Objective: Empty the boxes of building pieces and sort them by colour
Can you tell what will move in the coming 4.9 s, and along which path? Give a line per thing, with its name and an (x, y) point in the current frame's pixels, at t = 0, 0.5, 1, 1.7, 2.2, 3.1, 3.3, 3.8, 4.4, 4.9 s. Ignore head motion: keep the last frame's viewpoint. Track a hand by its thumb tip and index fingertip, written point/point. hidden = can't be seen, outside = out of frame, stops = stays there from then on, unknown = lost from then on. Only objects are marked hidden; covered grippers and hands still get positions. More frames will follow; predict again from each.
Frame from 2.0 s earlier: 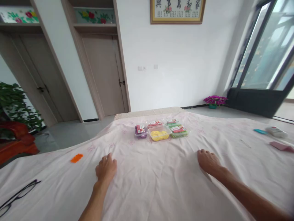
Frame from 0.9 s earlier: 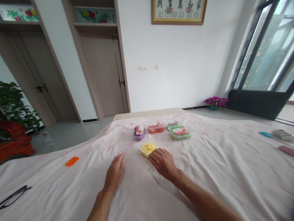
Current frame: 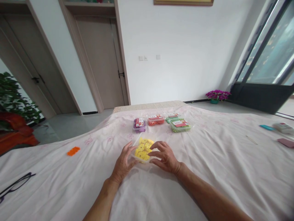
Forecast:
clear plastic box for yellow pieces: (144, 151) (144, 149) (144, 150) (139, 151) (138, 151) (139, 152) (140, 152) (141, 151) (141, 148) (140, 146)
bunch of yellow building pieces: (144, 151) (145, 148) (144, 150) (139, 151) (138, 151) (138, 152) (139, 153) (140, 153) (138, 149) (142, 150)
left hand: (138, 160)/(136, 147) (145, 164)/(145, 153) (141, 159)/(141, 152) (132, 153)/(130, 145) (133, 156)/(126, 139) (145, 157)/(130, 139) (145, 158)/(130, 139) (146, 158)/(130, 139) (140, 155)/(123, 138) (136, 156)/(147, 148)
right hand: (151, 161)/(149, 156) (145, 159)/(147, 158) (161, 143)/(156, 140) (153, 156)/(149, 153) (155, 152)/(150, 150) (144, 157)/(140, 154) (144, 155)/(141, 152) (153, 147)/(148, 142) (158, 142)/(156, 140) (159, 143)/(156, 141)

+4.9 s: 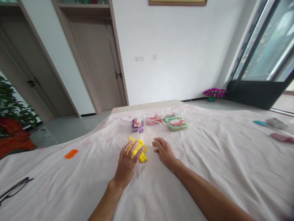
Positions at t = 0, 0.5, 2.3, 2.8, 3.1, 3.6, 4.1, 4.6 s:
clear plastic box for yellow pieces: (138, 146) (139, 145) hidden hidden (53, 165) stops
labelled clear box for lime green pieces: (177, 124) (177, 124) (177, 124) (174, 128) (166, 129) (142, 140) (138, 144) (140, 143)
bunch of yellow building pieces: (139, 150) (147, 159) stops
bunch of lime green building pieces: (177, 126) (177, 126) (177, 126) (172, 131) (164, 132) (140, 144) (137, 147) (139, 142)
left hand: (133, 156)/(144, 147) (130, 156)/(138, 154) unknown
right hand: (156, 142)/(154, 140) (158, 140)/(154, 141) (176, 136)/(173, 125) (173, 134)/(171, 131) (167, 134)/(167, 132) (149, 147)/(149, 144) (142, 151)/(146, 149) (144, 148)/(149, 152)

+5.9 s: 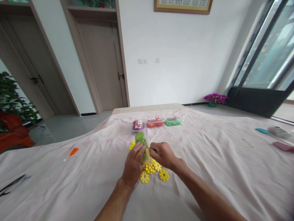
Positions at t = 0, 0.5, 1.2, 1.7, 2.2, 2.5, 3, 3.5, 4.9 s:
labelled clear box for lime green pieces: (142, 146) (143, 148) (136, 146) (140, 149) (144, 143) (146, 144) (139, 139) (133, 150) (44, 155)
bunch of lime green building pieces: (142, 144) (142, 146) (135, 150) (138, 152) (142, 147) (156, 166) stops
left hand: (143, 157)/(146, 147) (144, 158)/(145, 148) (141, 154)/(130, 141) (143, 156)/(134, 142) (135, 156)/(138, 147) (134, 157)/(142, 153) (130, 151)/(115, 142) (134, 155)/(127, 143) (44, 167)/(37, 166)
right hand: (151, 149)/(156, 155) (150, 149)/(158, 153) (148, 152)/(146, 151) (148, 149)/(141, 141) (157, 142)/(156, 142) (160, 141)/(159, 143) (162, 135)/(159, 137) (148, 142)/(144, 145) (165, 142)/(163, 138)

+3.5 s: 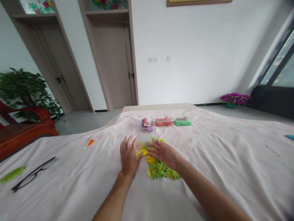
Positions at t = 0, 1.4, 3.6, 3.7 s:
labelled clear box for lime green pieces: (142, 146) (70, 143) (75, 144) (75, 144)
left hand: (142, 150)/(137, 139) (70, 152)/(64, 151) unknown
right hand: (157, 139)/(153, 142) (173, 141)/(172, 137) (166, 142)/(162, 139) (166, 141)/(162, 139)

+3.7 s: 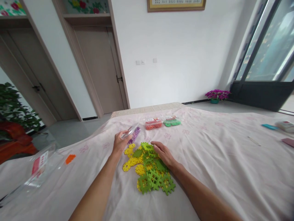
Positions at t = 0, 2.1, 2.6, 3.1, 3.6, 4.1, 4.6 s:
labelled clear box for purple pieces: hidden (142, 146) (142, 146) (143, 148) (144, 147) (145, 141) (145, 139)
bunch of purple building pieces: hidden (139, 151) (138, 151) (142, 152) (145, 147) (141, 145) (152, 157)
right hand: (155, 146)/(151, 143) (147, 153)/(143, 153) (146, 152)/(143, 152) (150, 149)/(146, 148) (158, 140)/(155, 138) (169, 132)/(170, 133) (170, 130)/(171, 130)

